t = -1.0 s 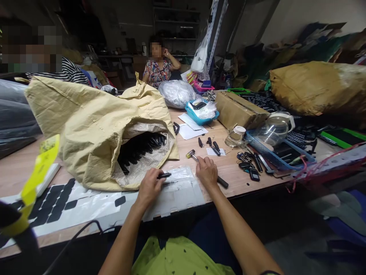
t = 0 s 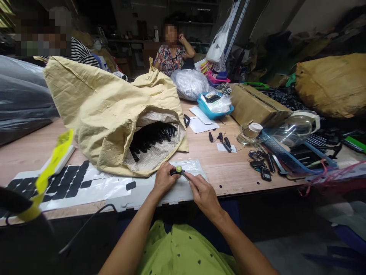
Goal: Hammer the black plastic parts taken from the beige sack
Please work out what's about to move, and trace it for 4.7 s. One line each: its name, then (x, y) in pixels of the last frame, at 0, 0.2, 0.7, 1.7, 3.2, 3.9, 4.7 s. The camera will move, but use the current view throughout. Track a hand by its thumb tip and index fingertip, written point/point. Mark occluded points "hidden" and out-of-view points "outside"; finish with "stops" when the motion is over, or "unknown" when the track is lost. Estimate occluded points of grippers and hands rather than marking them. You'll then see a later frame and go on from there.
small yellow-faced hammer with black handle: (189, 179) (193, 177) (209, 162) (209, 162) (208, 160) (207, 160) (188, 177)
left hand: (177, 174)/(177, 174) (177, 175)/(178, 173) (176, 175)/(177, 172) (184, 229)/(186, 222) (173, 178)/(174, 175) (175, 172)/(175, 169) (175, 172)/(175, 170)
right hand: (192, 182)/(183, 172) (195, 180)/(187, 170) (206, 159)/(202, 154) (206, 159)/(203, 153) (205, 159)/(202, 153) (204, 158)/(202, 153) (190, 179)/(181, 169)

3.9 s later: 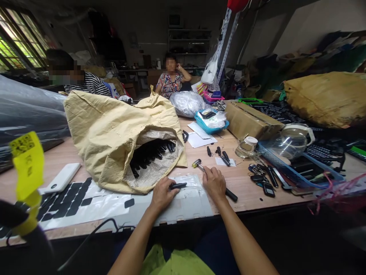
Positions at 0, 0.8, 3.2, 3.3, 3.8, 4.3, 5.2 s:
small yellow-faced hammer with black handle: (209, 176) (189, 194) (209, 175) stops
left hand: (176, 189)/(176, 185) (176, 188)/(176, 186) (192, 253)/(192, 243) (197, 273)/(199, 260) (173, 145)/(172, 144) (169, 162)/(171, 161) (177, 194)/(178, 189)
right hand: (206, 174)/(203, 168) (191, 197)/(181, 185) (205, 173)/(201, 166) stops

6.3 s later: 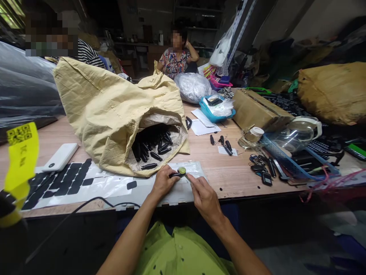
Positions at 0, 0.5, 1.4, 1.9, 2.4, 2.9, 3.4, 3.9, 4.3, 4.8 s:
small yellow-faced hammer with black handle: (191, 182) (189, 184) (210, 162) stops
black plastic part: (176, 175) (175, 175) (176, 175) (198, 229) hidden hidden hidden hidden hidden hidden
black plastic part: (149, 167) (149, 167) (149, 167) (149, 167) (149, 167) (149, 167) (150, 165) (179, 175) stops
left hand: (177, 177)/(179, 175) (177, 177)/(179, 177) (175, 175)/(178, 174) (192, 228)/(200, 222) (182, 218)/(188, 210) (167, 176)/(171, 176) (150, 166)/(151, 165) (180, 177)/(181, 175) stops
right hand: (193, 185)/(184, 174) (190, 185)/(182, 175) (207, 157)/(202, 152) stops

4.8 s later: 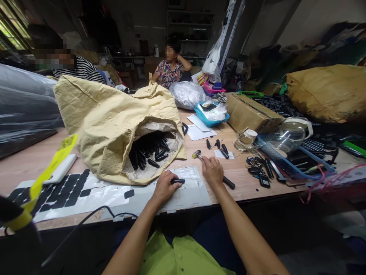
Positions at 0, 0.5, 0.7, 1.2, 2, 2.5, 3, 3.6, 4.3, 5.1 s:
small yellow-faced hammer with black handle: (209, 165) (209, 165) (209, 165) (192, 182) (196, 184) (208, 164) (207, 164) (207, 164) (207, 164) (192, 179)
black plastic part: (153, 163) (153, 163) (153, 163) (153, 163) (153, 163) (153, 163) (153, 163) (154, 164) (177, 176) (177, 177)
left hand: (178, 183)/(178, 181) (179, 184)/(178, 181) (178, 183)/(178, 181) (180, 183)/(180, 181) (180, 181)/(180, 180) (178, 180)/(179, 179) (185, 229)/(191, 222) (157, 173)/(164, 170) (174, 177)/(177, 176) (177, 180)/(175, 176)
right hand: (204, 162)/(201, 157) (204, 163)/(201, 157) (204, 162)/(201, 157) (194, 182)/(186, 174) (197, 183)/(190, 176) (203, 162)/(201, 157) (203, 162)/(201, 158) (202, 162)/(202, 159) (202, 161)/(201, 159) (193, 179)/(186, 170)

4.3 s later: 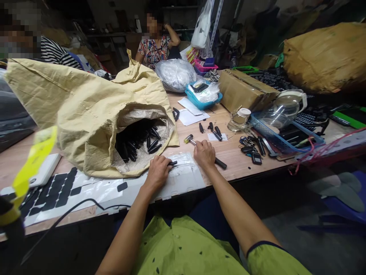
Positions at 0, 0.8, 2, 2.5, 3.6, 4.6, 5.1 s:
small yellow-faced hammer with black handle: (201, 148) (186, 165) (202, 151) (202, 150) (202, 150) (192, 155) (181, 167)
black plastic part: (171, 163) (172, 164) (173, 165) (200, 209) hidden hidden hidden
black plastic part: (155, 149) (155, 149) (155, 149) (155, 149) (156, 148) (171, 163) (169, 163)
left hand: (169, 165)/(172, 164) (172, 167)/(170, 164) (172, 166)/(172, 164) (191, 208)/(194, 204) (155, 150)/(155, 150) (171, 166)/(170, 163) (171, 166)/(170, 164)
right hand: (196, 146)/(195, 144) (187, 165)/(180, 157) (198, 149)/(193, 144) (197, 147)/(194, 142) (197, 148)/(193, 142) (191, 154)/(184, 148) (182, 168)/(175, 162)

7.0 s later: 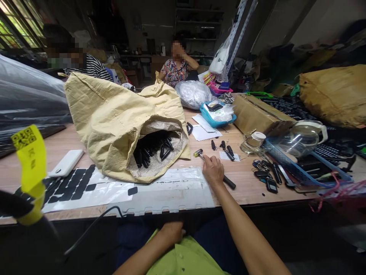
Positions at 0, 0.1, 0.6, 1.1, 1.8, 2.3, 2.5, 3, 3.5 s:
small yellow-faced hammer with black handle: (210, 164) (210, 164) (210, 164) (210, 164) (190, 182) (197, 179) (209, 168) stops
black plastic part: (166, 154) (166, 154) (164, 153) (178, 176) (177, 176) (179, 176) (179, 176) (189, 198) hidden
left hand: (187, 238)/(190, 229) (194, 241)/(195, 234) (164, 155)/(165, 154) (176, 178)/(178, 174) (178, 178)/(179, 175) (178, 178)/(180, 176) (179, 178)/(179, 176) (187, 202)/(190, 198) (185, 225)/(190, 218)
right hand: (205, 162)/(203, 156) (205, 162)/(203, 156) (204, 162)/(202, 156) (204, 161)/(202, 155) (191, 183)/(183, 174) (198, 179)/(190, 170) (206, 167)/(201, 160) (205, 164)/(202, 158) (205, 164)/(202, 158)

